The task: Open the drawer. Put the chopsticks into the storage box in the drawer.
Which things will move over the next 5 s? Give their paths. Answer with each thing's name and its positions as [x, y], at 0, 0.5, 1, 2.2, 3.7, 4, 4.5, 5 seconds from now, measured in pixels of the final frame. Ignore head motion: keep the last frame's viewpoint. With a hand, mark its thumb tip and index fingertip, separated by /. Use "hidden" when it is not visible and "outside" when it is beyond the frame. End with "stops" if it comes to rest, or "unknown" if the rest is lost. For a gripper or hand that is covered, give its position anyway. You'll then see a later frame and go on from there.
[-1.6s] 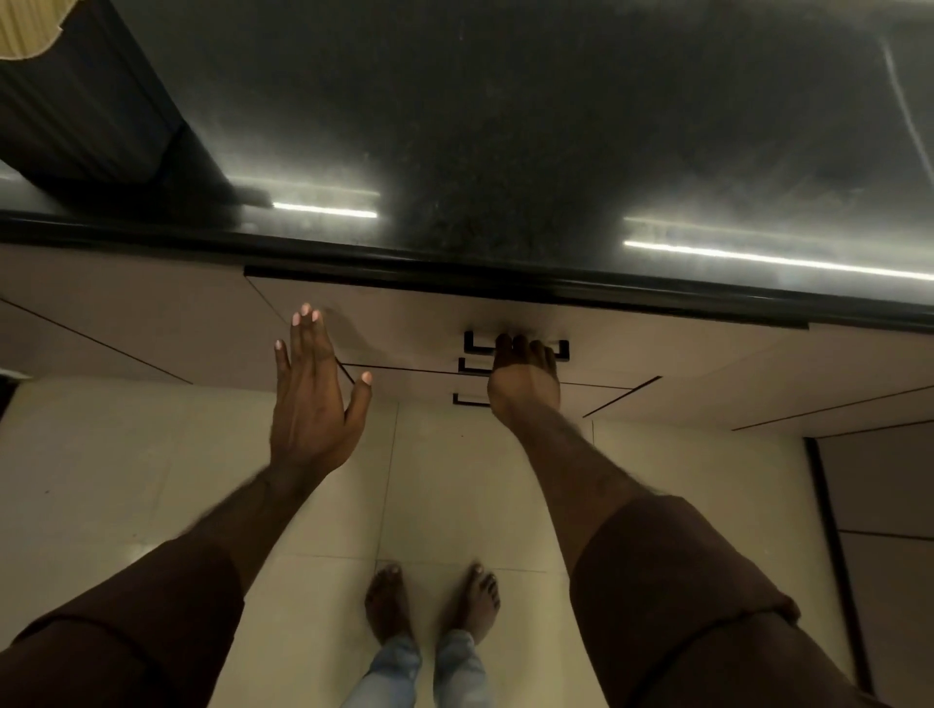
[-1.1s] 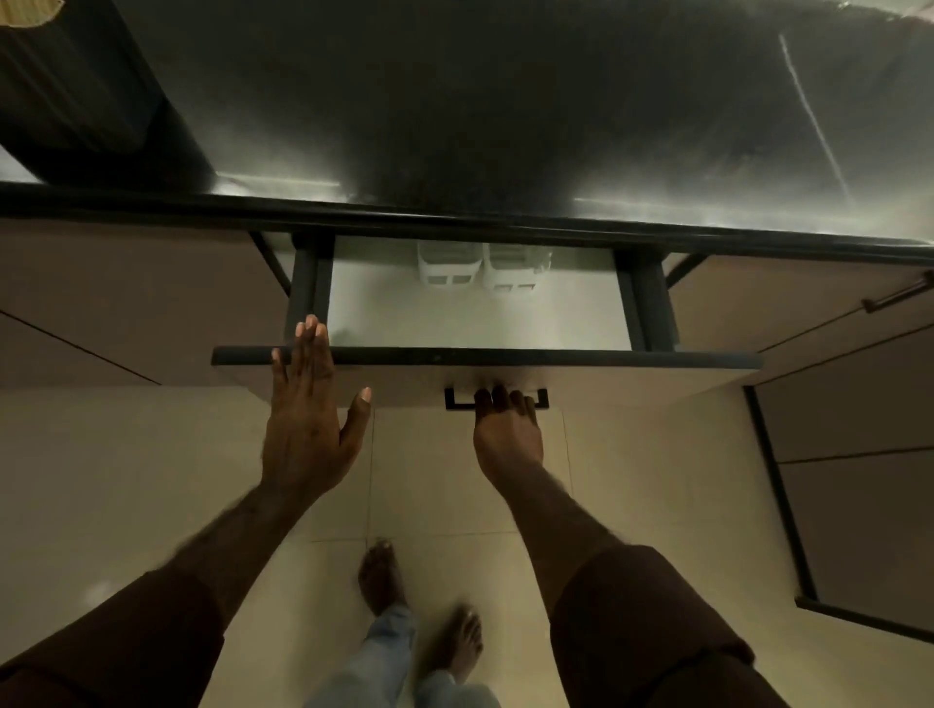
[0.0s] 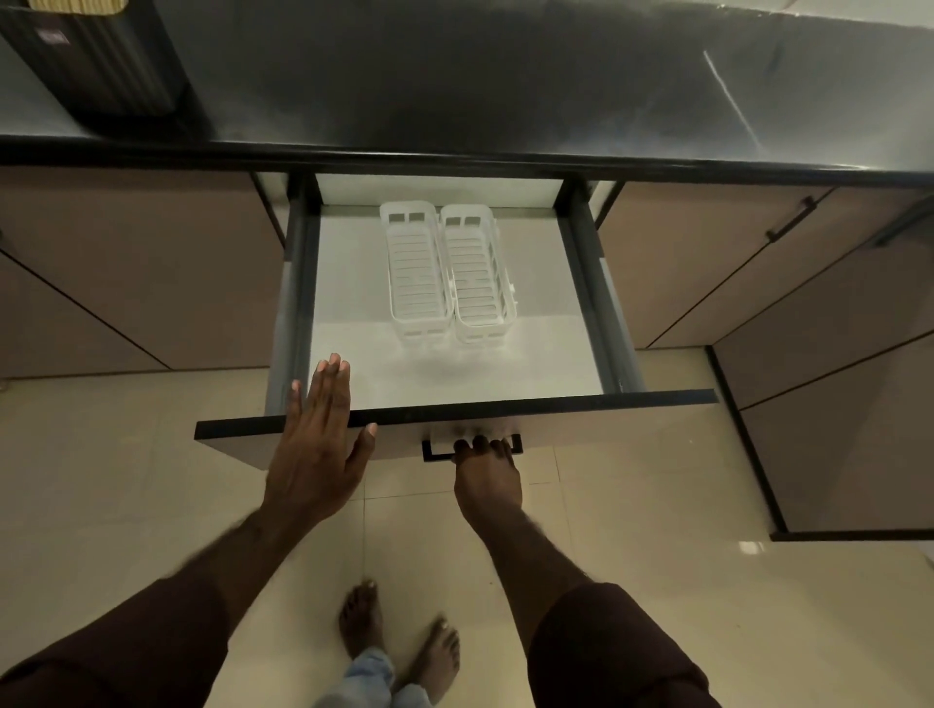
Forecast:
left hand: [373, 425]/[344, 365] [378, 438]/[348, 372] [393, 411]/[361, 338] outside outside outside outside outside
right hand: [464, 473]/[464, 440] [468, 489]/[466, 463] [452, 398]/[460, 401] outside outside outside outside outside

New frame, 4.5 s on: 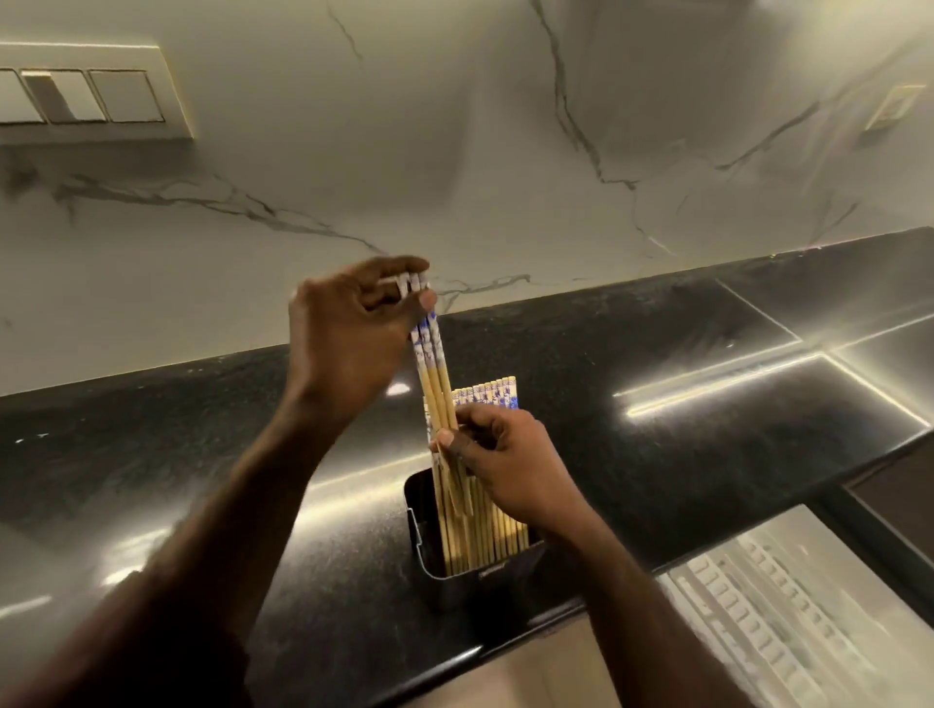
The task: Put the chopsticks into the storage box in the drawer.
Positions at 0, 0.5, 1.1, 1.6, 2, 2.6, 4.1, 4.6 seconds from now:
bunch of blue-patterned wooden chopsticks: [439, 394] [756, 517] outside [856, 680] [776, 639] [744, 656] stops
left hand: [431, 299]/[420, 257] [730, 393]/[721, 360] [924, 582]/[900, 551] [815, 629]/[752, 568] [775, 618]/[747, 584] [770, 654]/[739, 611] outside/[914, 525] [621, 502]/[616, 472]
right hand: [444, 432]/[434, 421] [786, 616]/[767, 608] outside outside [806, 682]/[806, 677] [776, 682]/[775, 675] outside [682, 527]/[666, 505]

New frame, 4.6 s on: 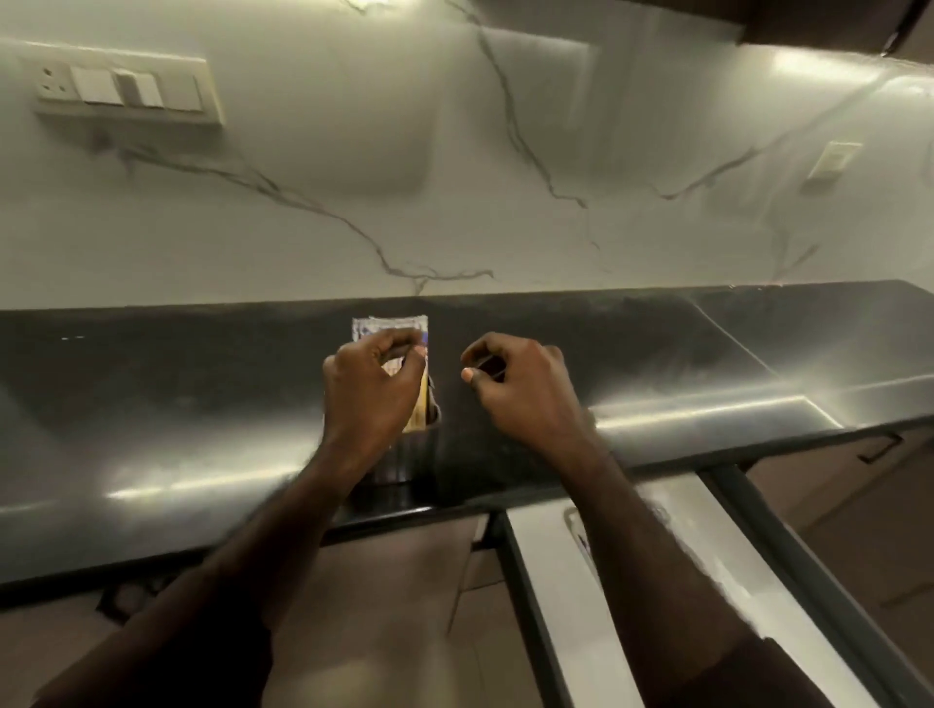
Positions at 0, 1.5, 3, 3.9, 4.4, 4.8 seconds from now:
bunch of blue-patterned wooden chopsticks: hidden [352, 354] [739, 543] [640, 583] [627, 586] [625, 597]
left hand: [422, 345]/[424, 328] [358, 302]/[359, 272] [732, 468]/[718, 438] [640, 552]/[623, 537] [632, 569]/[618, 558] [618, 573]/[615, 563]
right hand: [465, 370]/[460, 359] [345, 345]/[355, 332] [777, 629]/[764, 628] [666, 617]/[668, 623] [660, 617]/[659, 613] [650, 618]/[657, 601]

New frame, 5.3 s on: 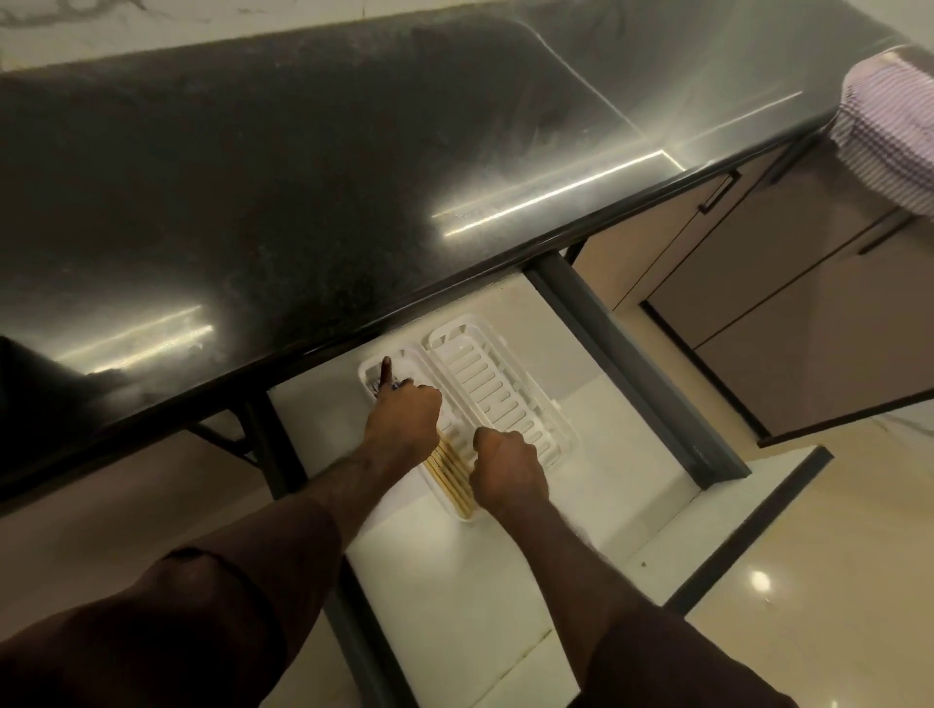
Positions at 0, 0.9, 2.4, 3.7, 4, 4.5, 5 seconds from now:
bunch of blue-patterned wooden chopsticks: hidden hidden outside hidden hidden [272, 525] [502, 485]
right hand: [482, 462]/[479, 448] outside outside outside outside [409, 624]/[399, 591] [567, 574]/[542, 583]

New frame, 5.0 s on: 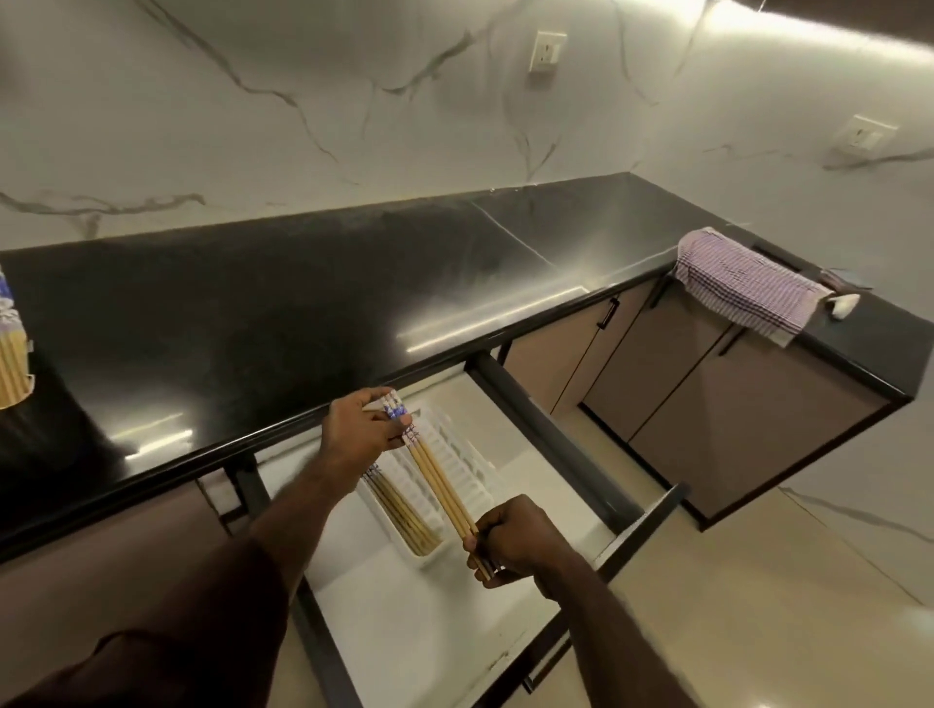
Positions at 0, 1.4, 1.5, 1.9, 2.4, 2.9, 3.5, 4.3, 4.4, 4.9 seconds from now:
bunch of blue-patterned wooden chopsticks: [438, 482] [408, 491] [408, 492] [408, 494] [409, 501] [406, 499] [406, 499] hidden hidden hidden
left hand: [407, 424]/[394, 398] [401, 487]/[399, 455] [398, 490]/[399, 457] [411, 486]/[402, 457] [403, 498]/[402, 471] [413, 455]/[416, 423] [198, 340]/[181, 300] outside outside outside
right hand: [485, 547]/[469, 556] [425, 512]/[432, 503] [423, 515]/[427, 507] [415, 527]/[424, 488] [419, 529]/[424, 507] [432, 469]/[439, 448] [250, 362]/[256, 338] outside outside outside

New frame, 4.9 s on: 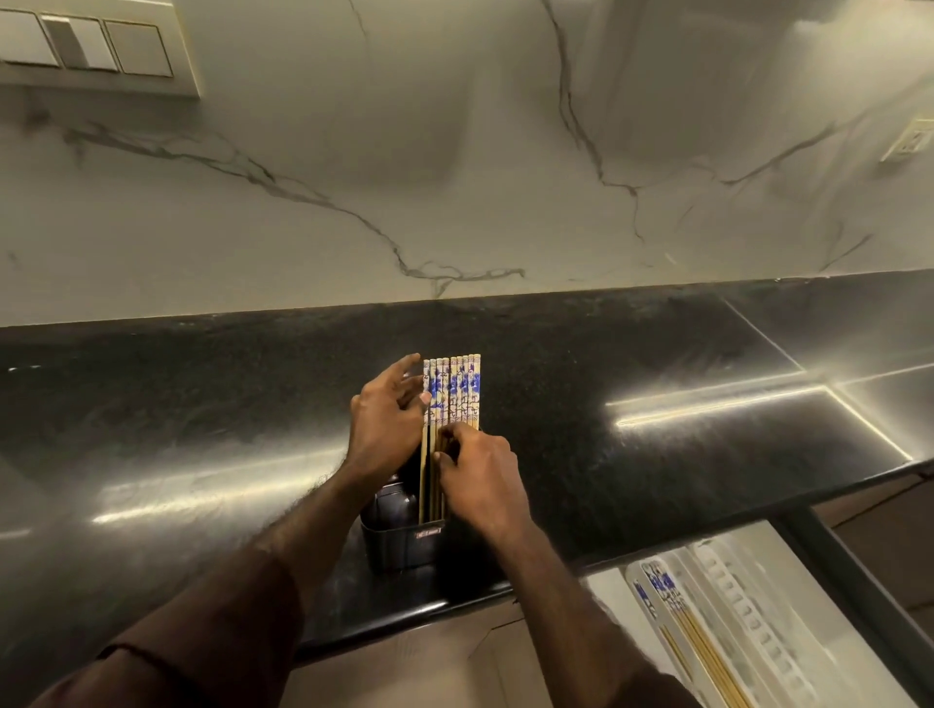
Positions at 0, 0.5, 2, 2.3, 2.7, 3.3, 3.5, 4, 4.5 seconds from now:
bunch of blue-patterned wooden chopsticks: [430, 441] [417, 438] outside outside [931, 660] [768, 635] [749, 641] [738, 647] [748, 650]
left hand: [427, 396]/[413, 351] [432, 400]/[414, 353] outside outside [926, 604]/[868, 524] [797, 632]/[757, 585] [774, 632]/[740, 597] [768, 644]/[732, 605] [768, 642]/[735, 595]
right hand: [436, 449]/[437, 429] [424, 452]/[427, 440] outside outside outside [798, 684]/[795, 686] [776, 686]/[774, 683] [767, 668]/[767, 669] [773, 679]/[755, 639]

